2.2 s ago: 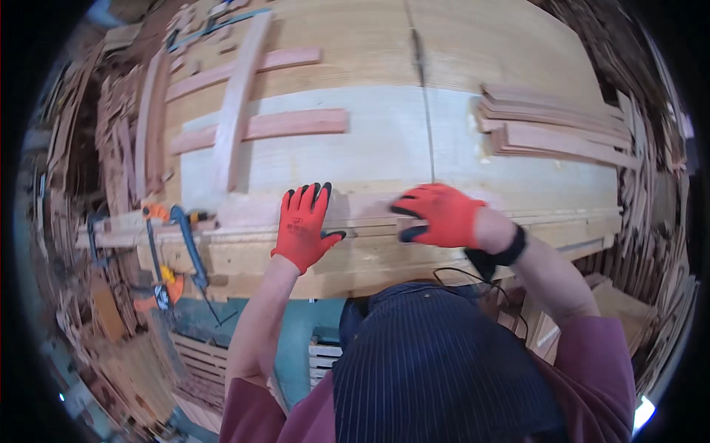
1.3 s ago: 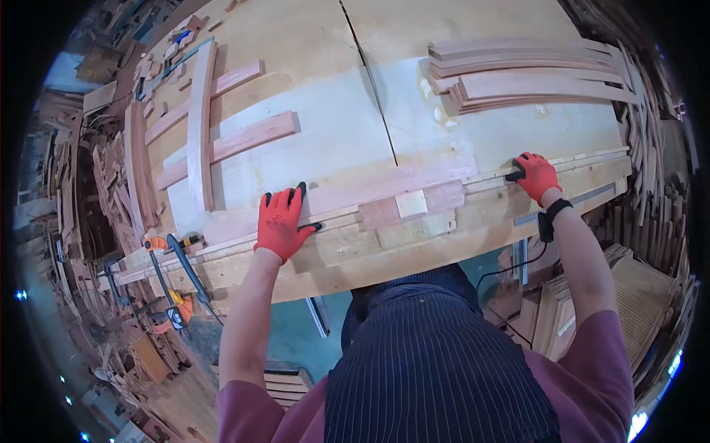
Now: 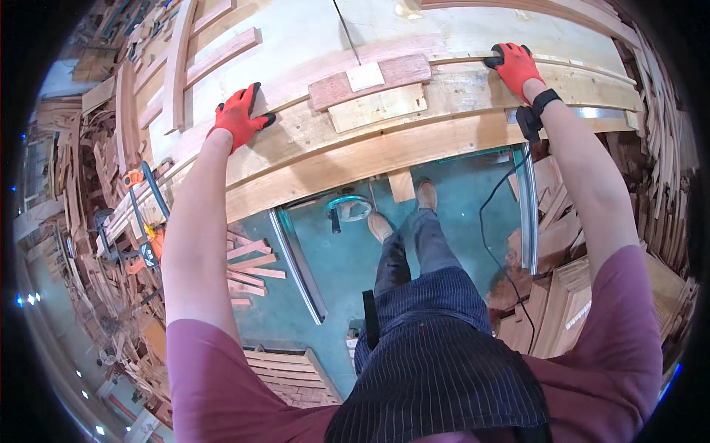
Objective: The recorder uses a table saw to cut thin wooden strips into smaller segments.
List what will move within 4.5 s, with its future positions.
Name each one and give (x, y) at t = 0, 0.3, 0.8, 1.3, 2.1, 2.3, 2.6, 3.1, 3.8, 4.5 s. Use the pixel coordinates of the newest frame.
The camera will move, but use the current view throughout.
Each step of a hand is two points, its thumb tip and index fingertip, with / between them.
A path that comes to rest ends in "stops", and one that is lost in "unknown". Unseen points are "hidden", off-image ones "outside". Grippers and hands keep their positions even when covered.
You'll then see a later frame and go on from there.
sliding wooden saw table with fence: (344, 39) (345, 45) (334, 44) (305, 39) (327, 33) stops
pale pink wooden strip: (283, 91) (284, 94) (279, 99) (251, 114) (250, 109) (249, 111) (205, 54) (202, 49) (193, 60) (189, 57)
short wooden offcut: hidden (399, 55) (399, 55) (399, 55) (399, 55) (399, 55) (399, 55) (399, 55) (397, 59) (435, 40)
left hand: (268, 117)/(255, 83) (272, 121)/(257, 87) (282, 125)/(257, 89) (297, 122)/(265, 95) (273, 110)/(258, 98) (260, 106)/(252, 95) (219, 43)/(207, 39) (215, 63)/(177, 64) (193, 70)/(165, 70) (173, 189)/(157, 192)
right hand: (491, 60)/(498, 48) (489, 65)/(496, 54) (490, 78)/(494, 62) (493, 78)/(501, 70) (496, 82)/(498, 60) (494, 84)/(495, 60) (493, 104)/(500, 76) (504, 158)/(509, 130) (429, 70)/(431, 46) (466, 59)/(457, 44)

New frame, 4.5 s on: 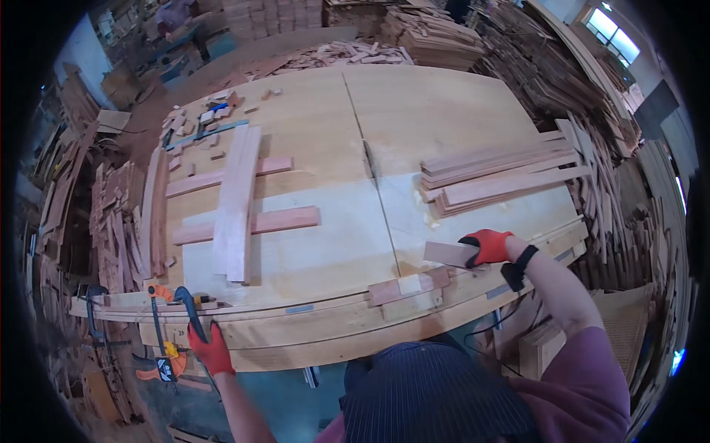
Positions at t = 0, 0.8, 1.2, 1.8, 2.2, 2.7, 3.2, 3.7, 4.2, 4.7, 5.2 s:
short wooden offcut: (453, 254) (449, 251) (448, 250) (418, 239) hidden hidden hidden hidden hidden hidden hidden
pale pink wooden strip: (516, 185) (517, 182) (512, 218) (482, 236) (480, 248) (493, 246) (488, 245) (490, 255) (487, 254) stops
left hand: (213, 326)/(193, 320) (342, 315)/(318, 299) (397, 271)/(377, 249) (330, 287)/(310, 275) (332, 290)/(313, 275) (312, 302)/(297, 285) (311, 336)/(291, 324) (319, 403)/(294, 394) outside outside outside
right hand: (471, 269)/(464, 250) (491, 207)/(484, 177) (482, 241)/(477, 226) (453, 250)/(450, 223) (464, 250)/(468, 239) (466, 269)/(470, 238) (467, 269)/(473, 236) (466, 268)/(473, 234) (462, 258)/(469, 225) stops

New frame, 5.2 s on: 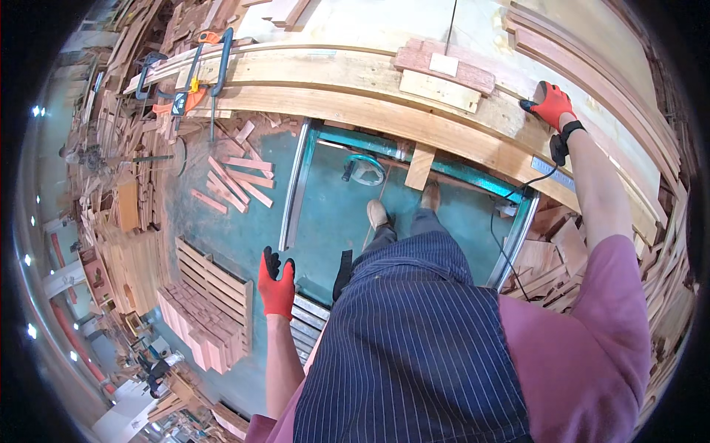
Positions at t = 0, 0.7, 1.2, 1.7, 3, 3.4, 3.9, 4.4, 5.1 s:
pale pink wooden strip: (549, 102) (549, 106) (548, 106) (565, 122) (357, 53) (362, 53) (362, 55) (346, 42) (395, 51)
left hand: (287, 265)/(266, 248) (302, 223)/(281, 210) (370, 78)/(350, 53) (429, 63)/(423, 49) (291, 25)/(256, 16) (310, 20)/(282, 3) (292, 10)/outside (350, 51)/(350, 31) (361, 69)/(363, 34)
right hand: (527, 104)/(543, 81) (522, 107)/(541, 86) (521, 112)/(540, 90) (563, 119)/(567, 111) (387, 59)/(394, 51) (384, 63)/(391, 54) (383, 63)/(391, 56) (367, 60)/(378, 50) (526, 152)/(545, 132)

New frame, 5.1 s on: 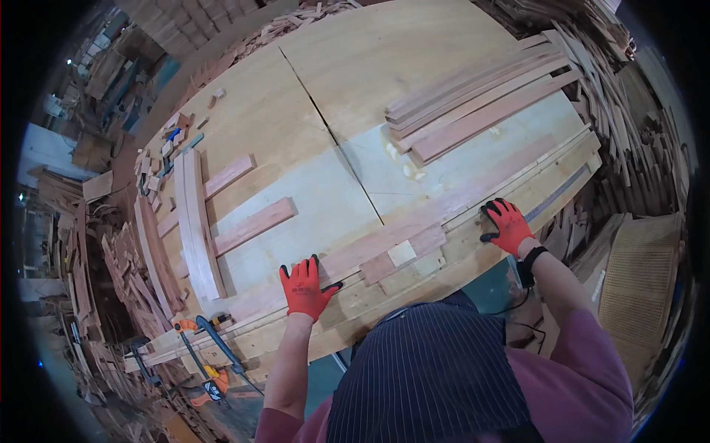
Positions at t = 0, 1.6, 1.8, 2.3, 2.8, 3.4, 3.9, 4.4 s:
sliding wooden saw table with fence: (344, 183) (347, 200) (339, 192) stops
pale pink wooden strip: (349, 257) (300, 273) (304, 272) (298, 276) (258, 239) (226, 210) (224, 216) (224, 216)
pale pink wooden strip: hidden hidden (464, 177) (464, 177) (476, 180) (485, 185) (464, 190) (364, 232)
left hand: (337, 287)/(312, 257) (338, 279)/(309, 252) (342, 279)/(312, 252) (314, 278)/(295, 264) (269, 236)/(258, 222) (239, 227)/(215, 219) (221, 299)/(193, 297) (261, 366)/(239, 375)
right hand: (487, 238)/(488, 208) (477, 224)/(487, 205) (478, 225)/(486, 206) (466, 193)/(467, 171) (472, 192)/(470, 174) (480, 185)/(477, 171) (469, 188)/(464, 175) (363, 244)/(359, 232)

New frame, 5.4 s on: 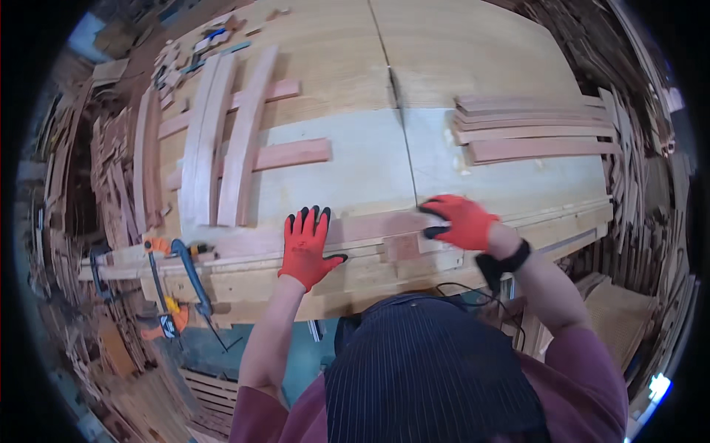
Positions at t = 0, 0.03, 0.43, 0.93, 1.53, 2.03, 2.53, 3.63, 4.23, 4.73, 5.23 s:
pale pink wooden strip: (244, 133) (244, 133) (244, 133) (244, 133) (244, 133) (244, 133) (244, 133) (227, 119) stops
pale pink wooden strip: (338, 230) (342, 230) (352, 227) (350, 222) (341, 209) (317, 222) (303, 185) (244, 123) stops
short wooden offcut: hidden hidden hidden hidden hidden (449, 208) (449, 208) (449, 208) (470, 204) (545, 3) hidden
left hand: (335, 253)/(319, 212) (336, 254)/(324, 212) (335, 254)/(323, 214) (333, 250)/(322, 210) (330, 242)/(316, 202) (333, 241)/(316, 211) (319, 187)/(309, 165) (245, 142)/(212, 130) (230, 246)/(205, 242) (384, 254)/(373, 234) (473, 169)/(446, 147)
right hand: (418, 238)/(415, 209) (446, 233)/(446, 206) (510, 233)/(514, 215) (512, 231)/(514, 215) (505, 222)/(514, 209) (500, 225)/(507, 212) (504, 226)/(510, 214) (474, 209)/(480, 185) (484, 218)/(483, 200) (586, 79)/(577, 72) (526, 163)/(534, 138)

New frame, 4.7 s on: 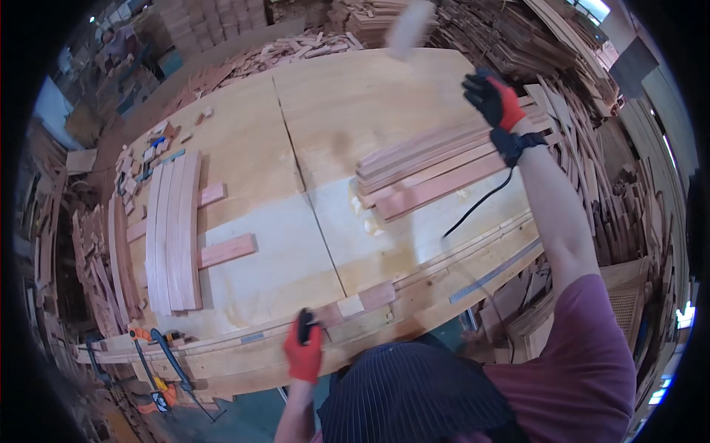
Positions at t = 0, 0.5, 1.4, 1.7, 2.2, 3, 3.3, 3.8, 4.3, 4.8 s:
long reddish wooden strip: (455, 179) (470, 175) (461, 224) (431, 239) (440, 243) (444, 245) (449, 240) (446, 239) (446, 241) (458, 236)
left hand: (313, 328)/(301, 312) (392, 225)/(362, 212) (302, 283)/(291, 278) (284, 293)/(268, 283) (313, 293)/(303, 280) (267, 358)/(251, 346) (282, 392)/(264, 383) outside/(288, 440) (298, 407)/(275, 399) (321, 299)/(304, 278)
right hand: (472, 88)/(465, 84) (449, 198)/(451, 169) (395, 271)/(387, 248) (422, 245)/(425, 228) (438, 259)/(437, 228) (442, 269)/(442, 232) (440, 269)/(442, 233) (435, 267)/(442, 230) (436, 271)/(442, 236) (461, 242)/(456, 231)

